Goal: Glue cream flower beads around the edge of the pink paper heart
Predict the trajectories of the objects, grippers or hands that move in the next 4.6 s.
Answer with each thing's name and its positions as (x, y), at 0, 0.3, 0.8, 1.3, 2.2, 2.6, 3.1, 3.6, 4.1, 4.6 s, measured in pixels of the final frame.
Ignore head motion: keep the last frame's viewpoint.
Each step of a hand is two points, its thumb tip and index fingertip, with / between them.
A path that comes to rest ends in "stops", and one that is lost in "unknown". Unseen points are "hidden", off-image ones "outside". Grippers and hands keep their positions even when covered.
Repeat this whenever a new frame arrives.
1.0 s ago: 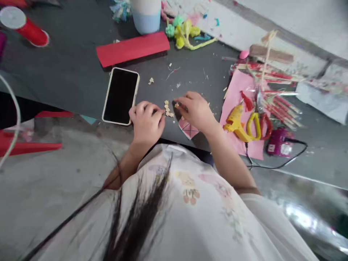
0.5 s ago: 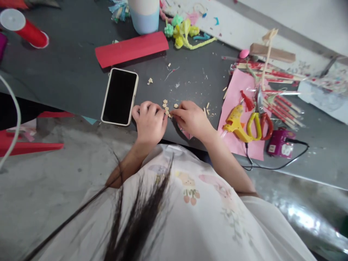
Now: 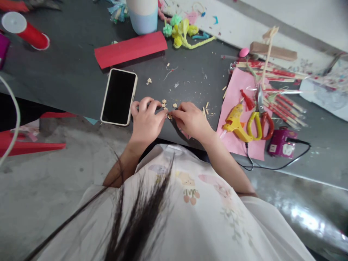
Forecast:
cream flower bead: hidden hidden hidden (164, 102) (184, 110) (185, 115) (186, 119) (186, 122) (186, 124) (185, 126)
left hand: (165, 116)/(169, 113) (164, 115)/(166, 116) (168, 118)/(165, 115) (162, 101)/(163, 103) (171, 109)/(176, 110) (181, 118)/(184, 111) (183, 122)/(186, 117) (184, 123)/(184, 127) (183, 124)/(184, 128) (181, 128)/(186, 126)
right hand: (175, 115)/(170, 115) (175, 116)/(169, 115) (175, 115)/(169, 116) (175, 110)/(173, 111) (183, 113)/(181, 109) (184, 116)/(184, 119) (188, 123)/(187, 118) (188, 128)/(187, 120) (188, 129)/(185, 123) (190, 128)/(185, 125)

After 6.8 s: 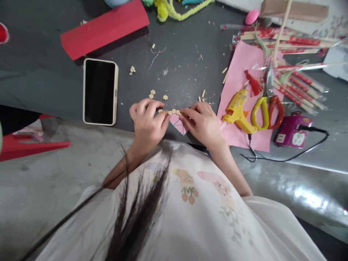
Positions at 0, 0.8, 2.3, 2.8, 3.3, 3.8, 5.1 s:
yellow hot glue gun: (237, 112) (237, 112) (237, 112) (236, 109) (235, 108) (283, 115) (204, 132)
cream flower bead: (170, 112) (171, 114) (176, 130) (182, 131) (190, 128) (197, 124) (168, 114)
left hand: (169, 117)/(169, 116) (171, 117)/(169, 118) (174, 132)/(175, 131) (179, 133)/(180, 131) (187, 125)/(186, 126) (194, 125)/(194, 125) (166, 116)/(166, 117)
right hand: (182, 117)/(180, 113) (184, 116)/(181, 114) (194, 130)/(190, 126) (234, 121)/(242, 112) (234, 120)/(238, 112) (292, 129)/(264, 121) (197, 141)/(193, 137)

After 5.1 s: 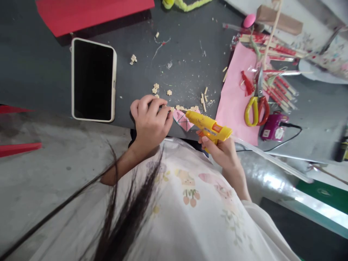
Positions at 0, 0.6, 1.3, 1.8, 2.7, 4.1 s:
yellow hot glue gun: (209, 128) (208, 127) (216, 127) stops
cream flower bead: (172, 109) (173, 108) (175, 114) stops
right hand: (202, 137)/(196, 134) (201, 137)/(196, 135) (213, 138)/(203, 140) (214, 139)/(204, 143) stops

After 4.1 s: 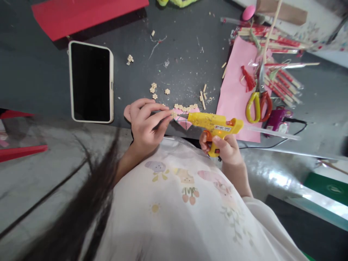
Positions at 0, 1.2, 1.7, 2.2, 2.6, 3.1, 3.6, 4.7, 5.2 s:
yellow hot glue gun: (214, 126) (222, 101) (214, 95) (213, 96) (207, 93) (199, 92) (197, 93) (197, 92) (227, 83)
cream flower bead: (175, 115) (172, 108) stops
right hand: (213, 137)/(204, 142) (216, 111)/(205, 118) (210, 103)/(200, 111) (209, 104)/(201, 111) (204, 103)/(196, 108) (196, 101)/(187, 108) (193, 101)/(186, 112) (194, 101)/(185, 108) (224, 92)/(208, 99)

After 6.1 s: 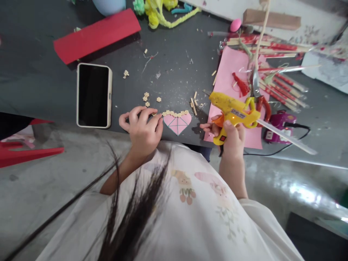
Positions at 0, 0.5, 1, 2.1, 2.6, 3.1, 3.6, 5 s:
yellow hot glue gun: (233, 112) (236, 116) (224, 116) (213, 117) (210, 117) (203, 104) (181, 88) (160, 92)
cream flower bead: (154, 114) (154, 114) (154, 114) (154, 114) (154, 114) (158, 109) (162, 115) (129, 98)
left hand: (162, 120)/(163, 118) (179, 127)/(181, 124) (150, 109)/(153, 107) (151, 113)/(152, 114) (156, 116)/(156, 116) (156, 110)/(156, 111) (161, 118)/(160, 119) (127, 102)/(128, 100)
right hand: (224, 120)/(214, 119) (227, 124)/(216, 122) (216, 125)/(211, 131) (207, 125)/(200, 127) (203, 126)/(200, 132) (183, 122)/(187, 117) (162, 114)/(167, 108) (152, 120)/(150, 111)

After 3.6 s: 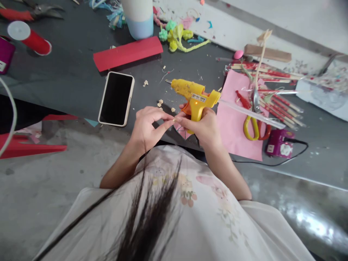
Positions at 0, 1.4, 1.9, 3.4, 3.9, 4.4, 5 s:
yellow hot glue gun: (195, 97) (178, 98) (181, 92) (252, 104) (272, 123) (271, 132) (266, 136)
cream flower bead: (175, 118) (150, 101) (163, 110) (110, 92) (175, 106) (211, 131) (220, 149)
left hand: (175, 120)/(173, 121) (149, 103)/(149, 102) (161, 112)/(161, 111) (111, 94)/(109, 90) (174, 108)/(175, 106) (214, 135)/(210, 131) (220, 155)/(228, 151)
right hand: (176, 117)/(180, 112) (167, 121)/(165, 114) (161, 117)/(165, 107) (219, 120)/(225, 110) (246, 132)/(251, 129) (236, 142)/(239, 133) (227, 154)/(232, 137)

